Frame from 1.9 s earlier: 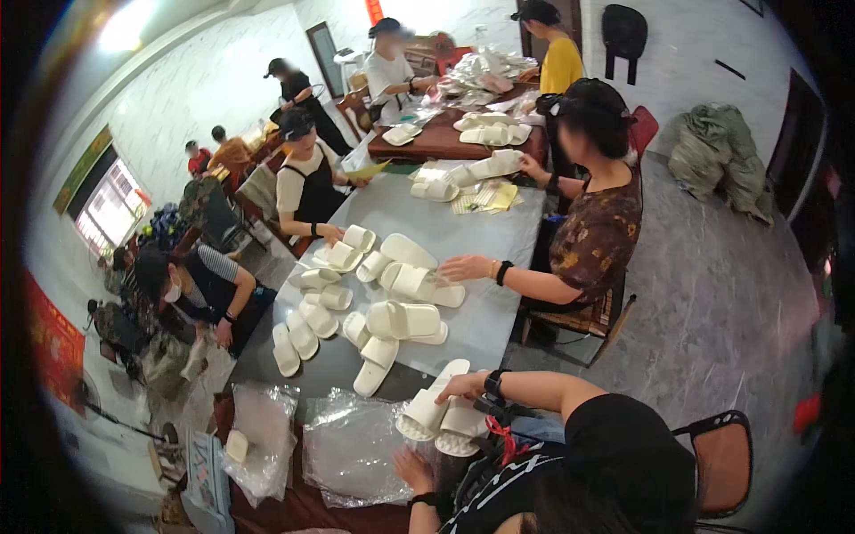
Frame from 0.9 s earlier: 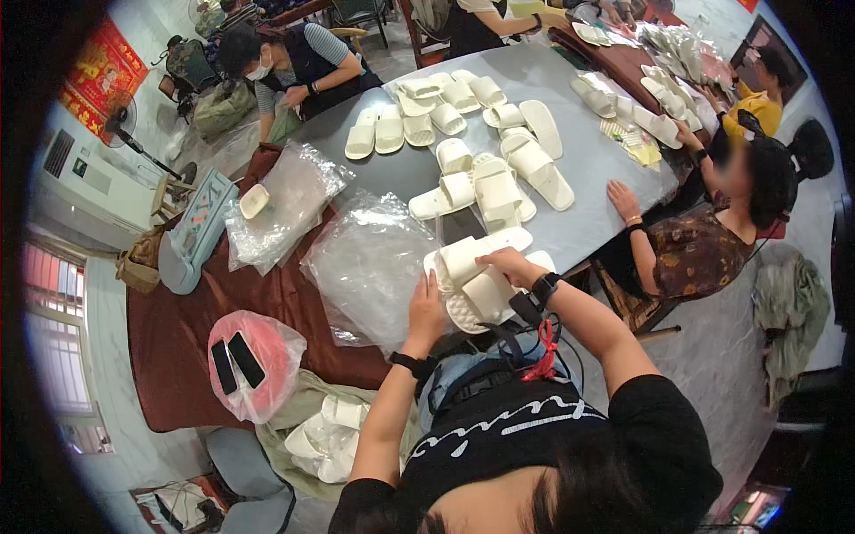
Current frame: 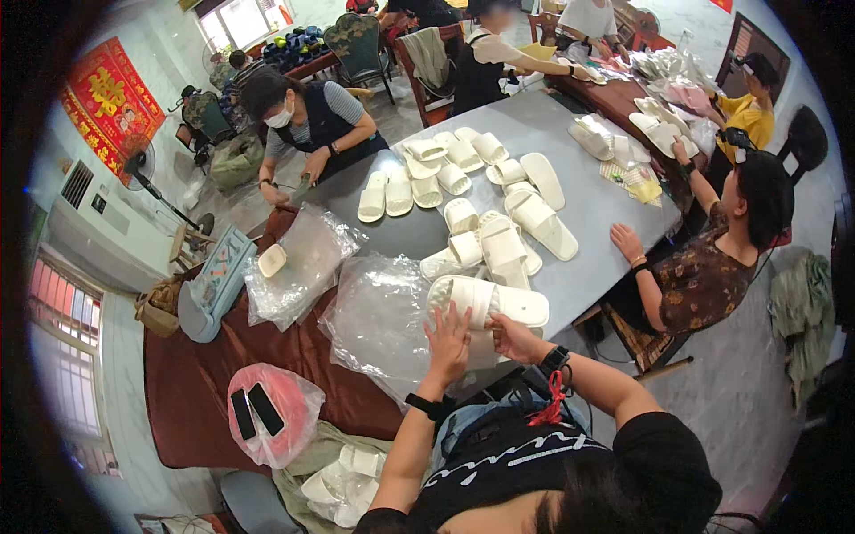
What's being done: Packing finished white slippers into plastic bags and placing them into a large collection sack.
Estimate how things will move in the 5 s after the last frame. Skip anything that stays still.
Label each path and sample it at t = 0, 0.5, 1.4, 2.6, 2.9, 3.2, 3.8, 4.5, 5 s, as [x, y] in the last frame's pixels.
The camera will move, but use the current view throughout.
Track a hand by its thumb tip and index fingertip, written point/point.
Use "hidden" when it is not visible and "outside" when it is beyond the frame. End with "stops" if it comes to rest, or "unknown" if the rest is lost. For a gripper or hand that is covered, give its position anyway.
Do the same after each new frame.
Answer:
pair of white slippers: [484, 318] [458, 303] [441, 413] [350, 507] [347, 502] [360, 496] stops
clear plastic bag: [383, 320] [394, 313] [431, 401] [363, 508] [356, 501] [368, 495] stops
green woven sack of slippers: [345, 478] [345, 478] [345, 478] [370, 491] [365, 489] [372, 487] [368, 472] [377, 514] [373, 494]
pink bagged roll with two phones on top: [274, 414] [274, 414] [274, 414] [274, 414] [274, 414] [275, 411] [273, 370] [266, 401] [266, 401]
left hand: [468, 335]/[469, 309] [493, 351]/[503, 326] [423, 412]/[422, 402] [402, 525]/[402, 529] outside outside outside [408, 531]/[402, 531] outside
right hand: [495, 316]/[488, 328] [489, 309]/[472, 314] [456, 397]/[406, 368] [389, 496]/[373, 499] [375, 486]/[351, 481] [310, 435]/[319, 437] [294, 363]/[295, 369] [426, 517]/[405, 517] [396, 473]/[393, 467]

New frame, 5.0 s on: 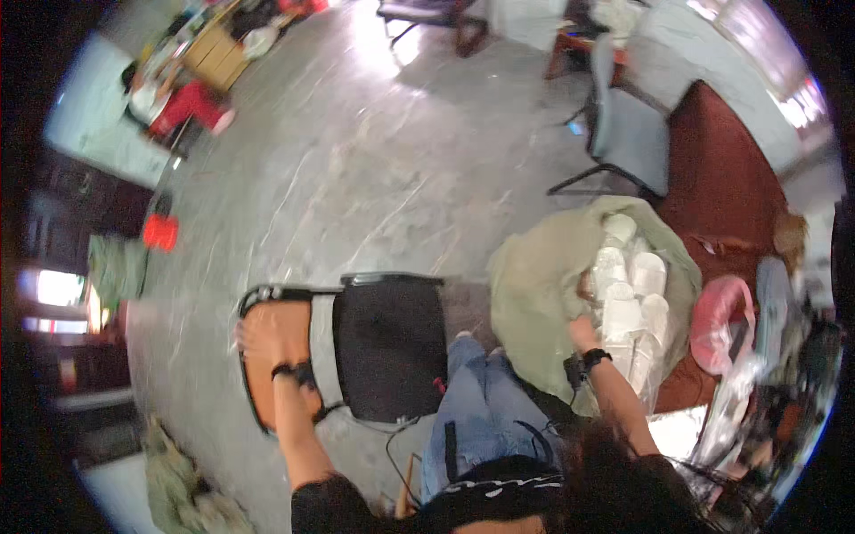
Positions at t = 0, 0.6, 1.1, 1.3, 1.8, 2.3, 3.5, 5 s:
green woven sack of slippers: [588, 300] [585, 298] [598, 299] [603, 301] [620, 319] [596, 316] [584, 346] [578, 341]
black chair with orange backrest: [341, 350] [334, 337] [339, 323] [326, 279] [331, 252] stops
left hand: [306, 340]/[322, 342] [278, 225]/[288, 221] [288, 186]/[295, 188] [315, 161]/[322, 164] [524, 223]/[532, 201] [539, 201]/[542, 194] [584, 199]/[576, 215] [528, 329]/[518, 315]
right hand: [571, 325]/[575, 324] [543, 332]/[545, 337] [536, 336]/[540, 345] [528, 331]/[535, 334] [498, 330]/[503, 324] [501, 385]/[504, 374] [544, 468]/[549, 458] [497, 299]/[510, 310]

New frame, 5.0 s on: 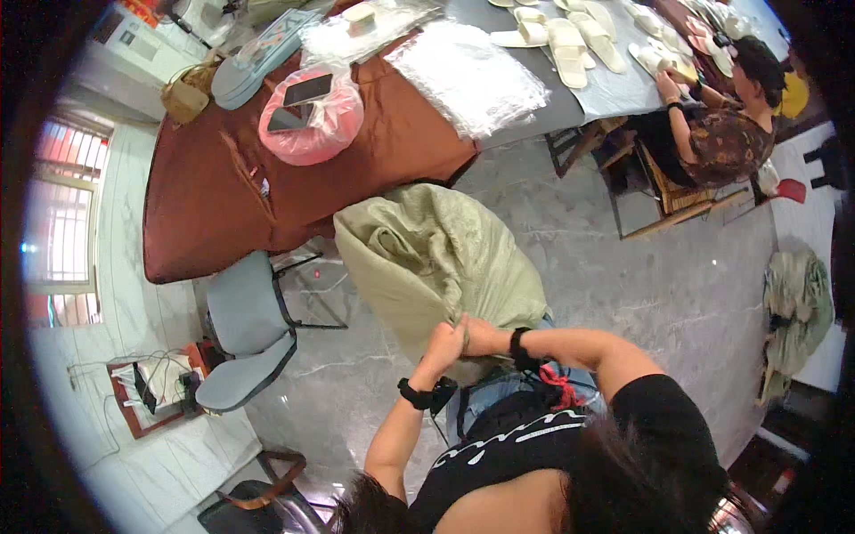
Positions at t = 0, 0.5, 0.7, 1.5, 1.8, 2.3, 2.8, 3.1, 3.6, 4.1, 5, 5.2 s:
green woven sack of slippers: [438, 267] [482, 266] [505, 264] [550, 251] [542, 243] [491, 262] [524, 253] [538, 264] [552, 274] [543, 268] [566, 276] [570, 276]
left hand: [464, 322]/[458, 329] [463, 314]/[450, 276] [476, 314]/[480, 295] [536, 277]/[532, 262] [546, 291]/[543, 290] [530, 238]/[520, 254] [554, 229]/[552, 221] [576, 275]/[570, 264] [623, 287]/[609, 282] [625, 405]/[618, 404] [659, 400]/[654, 399] [652, 412]/[648, 410]
right hand: [459, 354]/[457, 328] [482, 325]/[466, 324] [505, 310]/[492, 311] [573, 264]/[563, 268] [588, 267]/[574, 264] [566, 200]/[550, 212] [574, 245]/[561, 247] [589, 219]/[583, 230] [594, 286]/[591, 295] [586, 264]/[577, 267] [622, 269]/[618, 268] [635, 269]/[631, 269]

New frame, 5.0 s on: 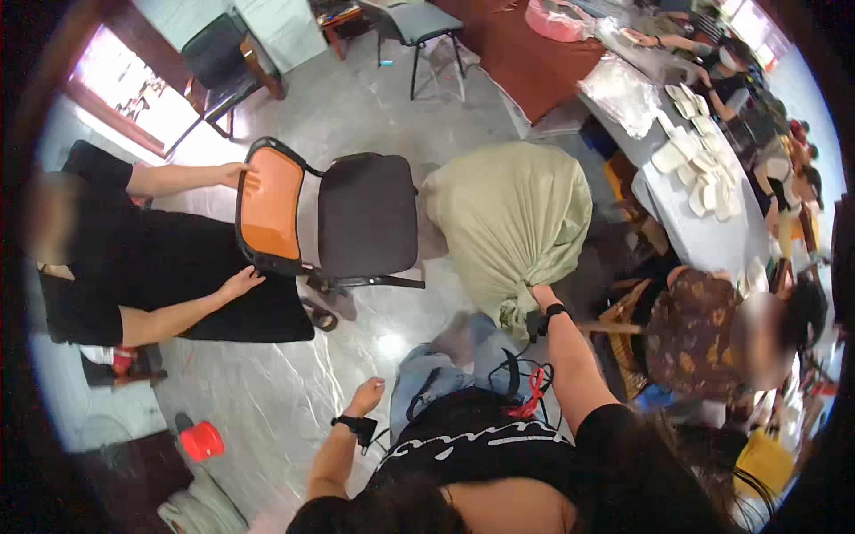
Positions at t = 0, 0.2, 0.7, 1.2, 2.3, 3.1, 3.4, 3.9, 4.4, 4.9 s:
green woven sack of slippers: [510, 227] [510, 238] [483, 286] [467, 354] [444, 430] [472, 526] outside outside outside outside
left hand: [383, 386]/[383, 382] [364, 389]/[366, 386] [300, 375]/[301, 374] [314, 392]/[318, 388] [404, 432]/[407, 425] [496, 519]/[484, 519] outside outside outside outside
right hand: [532, 295]/[531, 296] [534, 321]/[533, 318] [462, 376]/[461, 378] [426, 421]/[425, 422] outside outside outside outside outside outside

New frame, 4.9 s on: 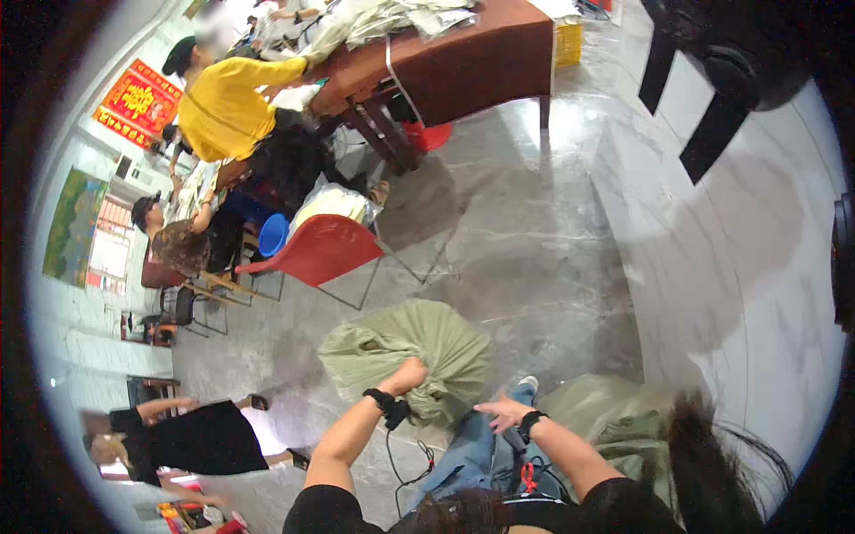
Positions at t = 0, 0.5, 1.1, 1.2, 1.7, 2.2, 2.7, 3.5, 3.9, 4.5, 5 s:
green woven sack of slippers: [407, 358] [495, 283] [545, 303] [531, 316] [535, 320] [528, 301] stops
empty green woven sack: [641, 447] [641, 447] [641, 447] [641, 447] [529, 507] [312, 480] [208, 490] [158, 298] stops
left hand: [426, 374]/[423, 375] [514, 325]/[515, 322] [571, 289]/[570, 303] [544, 311]/[544, 308] [520, 341]/[525, 338] [411, 459]/[413, 458] [311, 457]/[313, 458] [201, 481]/[199, 477] [184, 483]/[182, 476] [162, 460]/[164, 455] [155, 426]/[156, 424]
right hand: [476, 407]/[499, 398] [541, 332]/[537, 323] [510, 393]/[528, 388] [466, 430]/[487, 431] [481, 522]/[488, 525] [256, 468]/[253, 468] [319, 458]/[322, 459] [235, 489]/[246, 494] [220, 492]/[229, 495] [186, 473]/[192, 477] [176, 436]/[177, 436]

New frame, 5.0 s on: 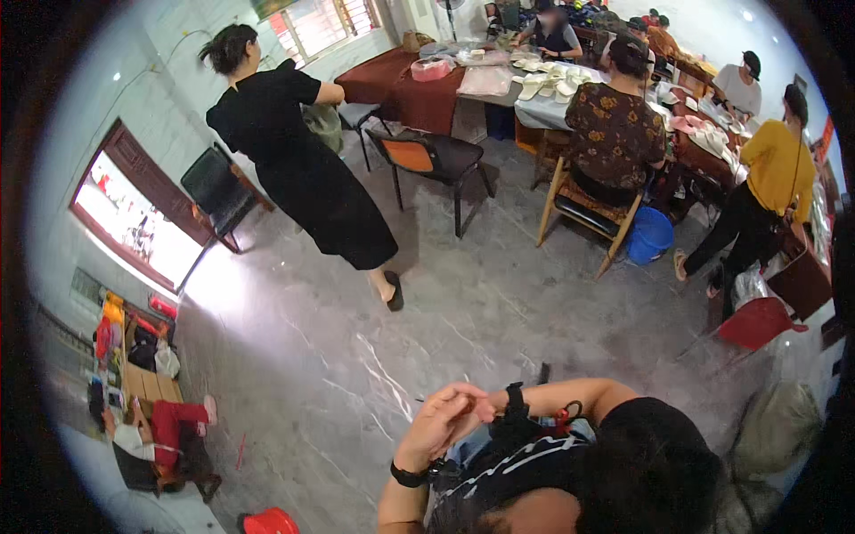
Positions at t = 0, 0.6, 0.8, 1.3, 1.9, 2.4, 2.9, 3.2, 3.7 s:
black chair with orange backrest: [430, 158] [430, 158] [430, 158] [430, 158] [426, 160] [455, 153] [470, 148] stops
left hand: [464, 396]/[481, 396] [410, 275]/[417, 275] [408, 270]/[411, 270] [393, 173]/[394, 181] [394, 177]/[397, 178] [431, 158]/[436, 158] [442, 150]/[444, 152] [429, 130]/[433, 135] [388, 148]/[393, 151]
right hand: [460, 430]/[443, 421] [468, 218]/[465, 219] [446, 207]/[443, 209] [439, 173]/[440, 191] [444, 184]/[441, 188] [487, 171]/[483, 173] [494, 163]/[486, 166] [481, 144]/[478, 156] [413, 160]/[412, 163]

